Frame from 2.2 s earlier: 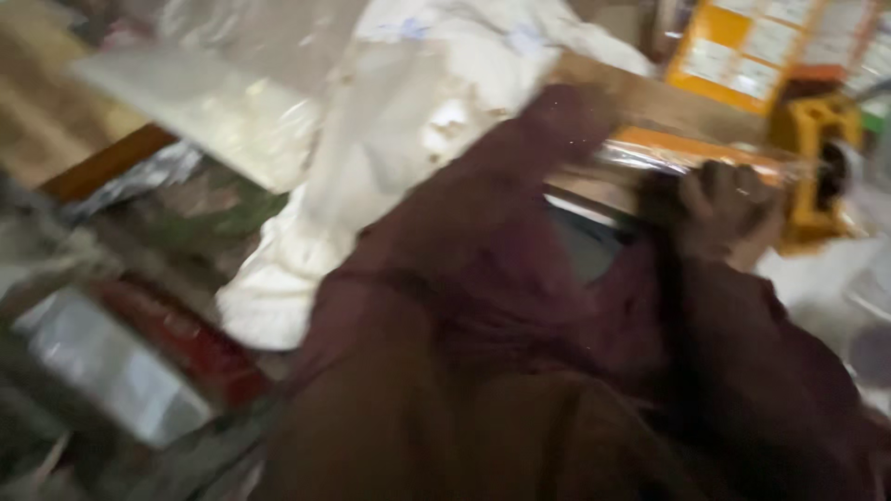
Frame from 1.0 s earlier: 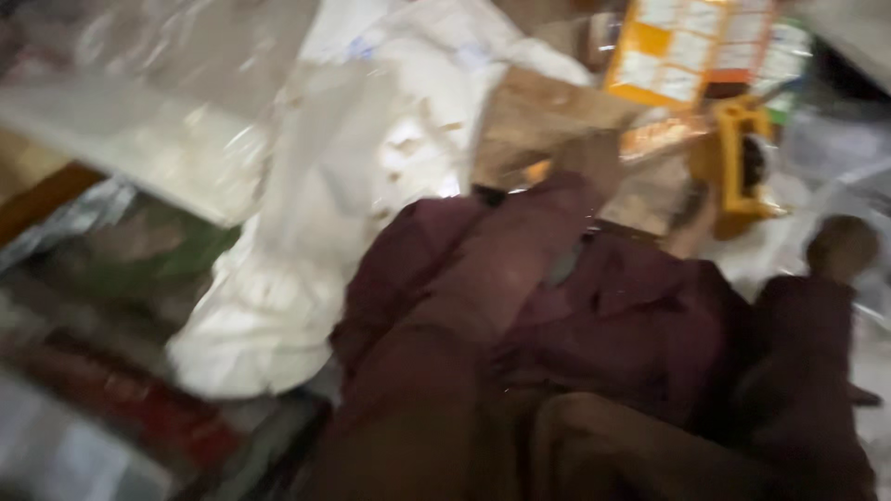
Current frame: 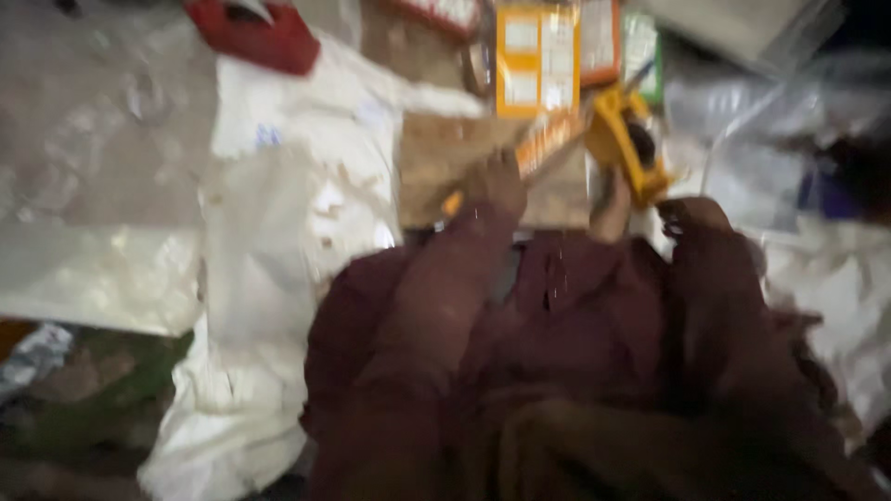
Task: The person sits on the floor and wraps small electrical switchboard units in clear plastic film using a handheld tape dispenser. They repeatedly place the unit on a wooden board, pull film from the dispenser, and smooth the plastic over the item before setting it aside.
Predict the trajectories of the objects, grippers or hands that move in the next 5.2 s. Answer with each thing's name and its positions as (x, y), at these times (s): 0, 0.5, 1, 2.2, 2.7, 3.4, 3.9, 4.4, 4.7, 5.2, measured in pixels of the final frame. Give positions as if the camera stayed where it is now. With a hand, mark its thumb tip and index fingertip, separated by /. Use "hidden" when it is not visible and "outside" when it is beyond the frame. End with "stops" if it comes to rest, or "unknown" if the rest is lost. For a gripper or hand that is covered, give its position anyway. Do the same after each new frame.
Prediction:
red and orange switchboard in clear plastic: (522, 157) (526, 155) (522, 149) (535, 148) (541, 148) (537, 146) (561, 147) (525, 153) (537, 143) (538, 146)
left hand: (526, 178)/(505, 141) (524, 180)/(503, 146) (529, 171)/(505, 143) (512, 189)/(494, 161) (518, 189)/(492, 156) (521, 187)/(499, 152) (531, 190)/(510, 162) (502, 201)/(480, 177) (507, 192)/(485, 169) (507, 210)/(486, 171)
right hand: (670, 194)/(663, 190) (557, 130)/(573, 147) (569, 166)/(588, 161) (645, 182)/(646, 191) (523, 160)/(529, 182) (693, 146)/(697, 161) (709, 162)/(706, 173) (582, 183)/(575, 178) (502, 186)/(508, 200) (516, 209)/(533, 214)

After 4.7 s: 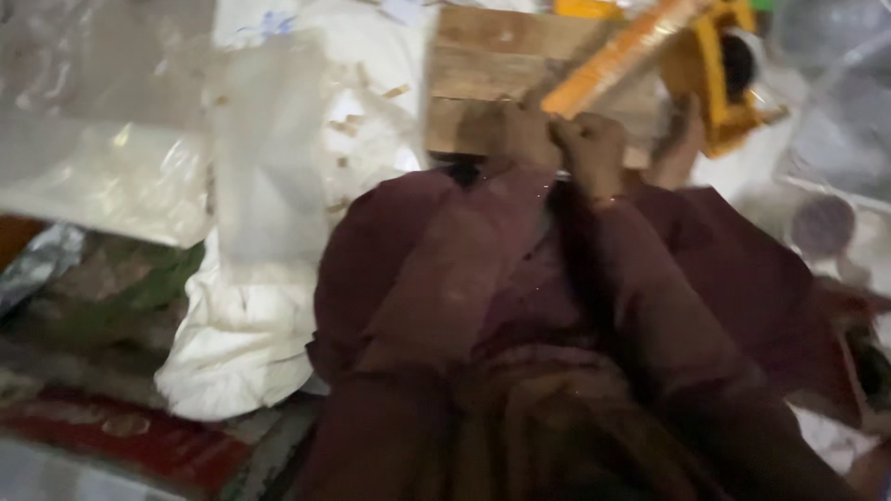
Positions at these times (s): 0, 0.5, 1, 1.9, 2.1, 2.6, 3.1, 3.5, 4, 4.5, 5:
red and orange switchboard in clear plastic: (606, 67) (606, 67) (636, 90) (582, 124) (553, 60) (483, 48) (483, 56) (501, 48) (549, 46) (504, 50) (542, 52)
left hand: (558, 127)/(534, 95) (553, 148)/(534, 96) (580, 170)/(579, 152) (557, 58)/(569, 64) (543, 51)/(520, 22) (478, 88)/(446, 44) (492, 113)/(476, 67) (495, 125)/(488, 93) (533, 124)/(529, 96) (583, 131)/(581, 95) (620, 104)/(620, 50)
right hand: (553, 119)/(557, 137) (563, 146)/(581, 152) (595, 140)/(589, 129) (624, 149)/(655, 107) (658, 110)/(710, 46) (723, 193)/(741, 156) (864, 379)/outside (834, 484)/(831, 500) (734, 436)/(745, 426) (827, 487)/(862, 444) (756, 348)/(853, 342)

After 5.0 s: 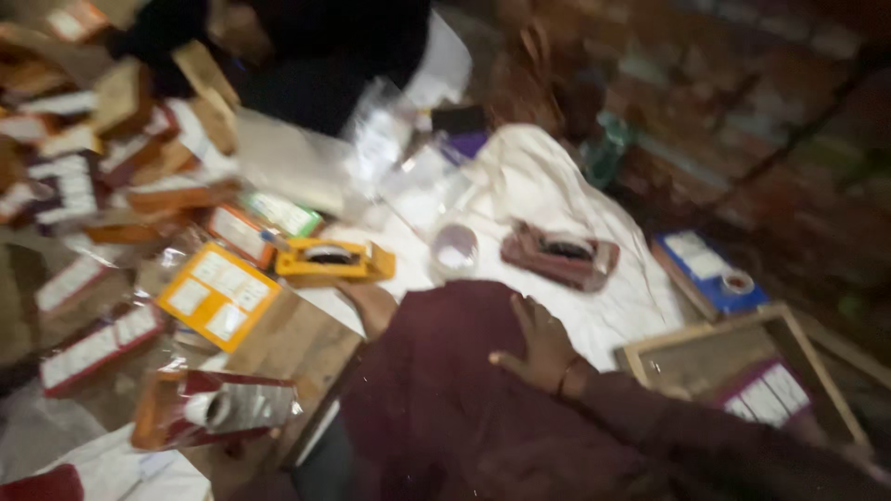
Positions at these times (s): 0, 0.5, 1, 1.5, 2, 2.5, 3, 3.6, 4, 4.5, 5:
red and orange switchboard in clear plastic: (220, 408) (228, 365) (252, 367) (259, 369) (229, 362) (216, 385) stops
stack of clear tape rolls: (454, 252) (454, 252) (454, 252) (454, 252) (422, 217) (211, 411) (273, 360) (282, 363) (288, 364) (288, 392) (334, 375)
left hand: (296, 359)/(263, 342) (294, 373)/(248, 346) (293, 395)/(234, 391) (289, 388)/(215, 391) (219, 408)/(167, 415) (269, 435)/(136, 465) (250, 440)/(231, 445) (319, 413)/(305, 412) (248, 438)/(204, 399) (284, 412)/(235, 388) (357, 402)/(274, 378)
right hand: (501, 349)/(514, 286) (441, 326)/(438, 287) (440, 338)/(440, 321) (446, 272)/(443, 254) (435, 217)/(430, 205) (261, 368)/(262, 362) (339, 351)/(351, 334) (344, 354)/(356, 345) (360, 341)/(364, 330) (363, 362)/(365, 317) (371, 392)/(336, 299)

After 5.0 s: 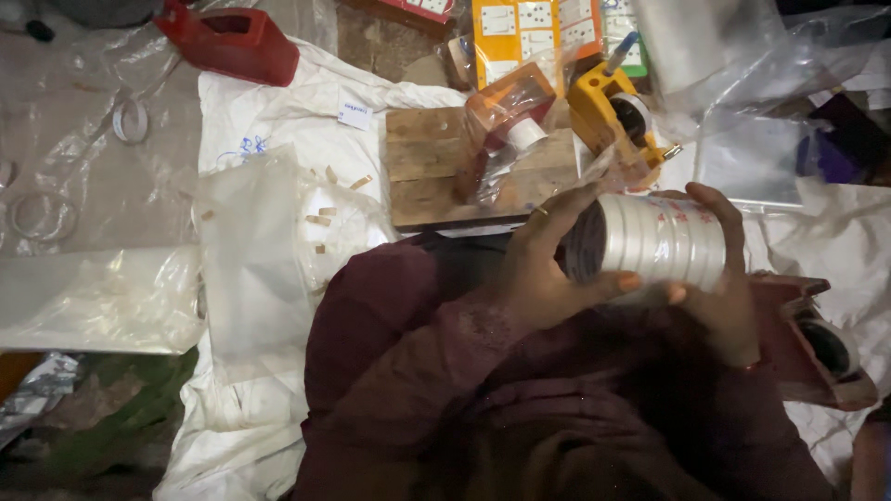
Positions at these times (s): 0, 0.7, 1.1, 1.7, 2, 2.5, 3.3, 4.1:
stack of clear tape rolls: (647, 245) (648, 251) (622, 263) (602, 273) (600, 270) (600, 270) (597, 267) (592, 264)
left hand: (632, 284)/(596, 188) (635, 294)/(610, 189) (645, 285)/(606, 207) (626, 292)/(601, 232) (618, 291)/(602, 235) (617, 289)/(596, 228) (607, 292)/(601, 231) (593, 291)/(599, 232)
right hand: (664, 295)/(698, 185) (660, 295)/(697, 195) (617, 322)/(635, 226) (597, 320)/(606, 239) (599, 320)/(605, 238) (600, 323)/(615, 231) (595, 311)/(608, 243) (592, 310)/(603, 244)

